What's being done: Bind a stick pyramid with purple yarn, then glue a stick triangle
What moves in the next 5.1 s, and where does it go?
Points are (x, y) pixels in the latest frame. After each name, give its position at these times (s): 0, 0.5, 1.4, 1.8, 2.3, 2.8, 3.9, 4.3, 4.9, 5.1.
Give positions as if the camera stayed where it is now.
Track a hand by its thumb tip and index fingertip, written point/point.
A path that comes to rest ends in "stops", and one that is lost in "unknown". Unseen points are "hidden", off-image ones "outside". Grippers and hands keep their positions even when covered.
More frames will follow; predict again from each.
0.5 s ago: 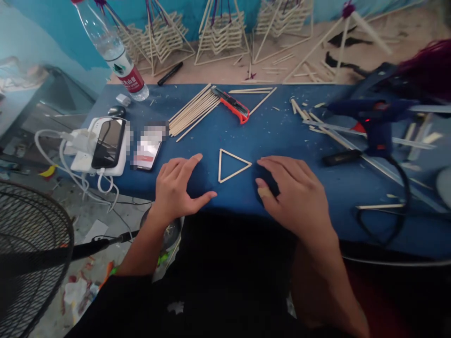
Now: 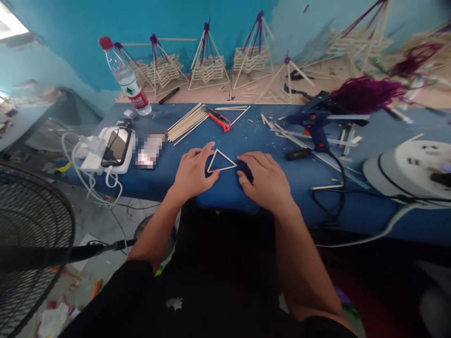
small wooden stick triangle: (220, 162) (222, 163) (224, 164) (224, 164) (224, 164) (224, 164) (224, 164) (224, 164) (228, 165) (231, 165)
left hand: (216, 170)/(214, 143) (218, 171)/(215, 150) (218, 171)/(217, 156) (218, 171)/(217, 156) (213, 166)/(212, 153) (166, 137)/(153, 120) (195, 138)/(186, 115) (224, 167)/(222, 139) (221, 171)/(229, 144) (219, 169)/(230, 149)
right hand: (240, 171)/(236, 159) (240, 171)/(235, 154) (241, 173)/(229, 158) (241, 172)/(233, 155) (241, 172)/(235, 155) (240, 172)/(234, 155) (244, 172)/(236, 155) (246, 170)/(237, 155) (249, 173)/(239, 160) (253, 173)/(243, 159)

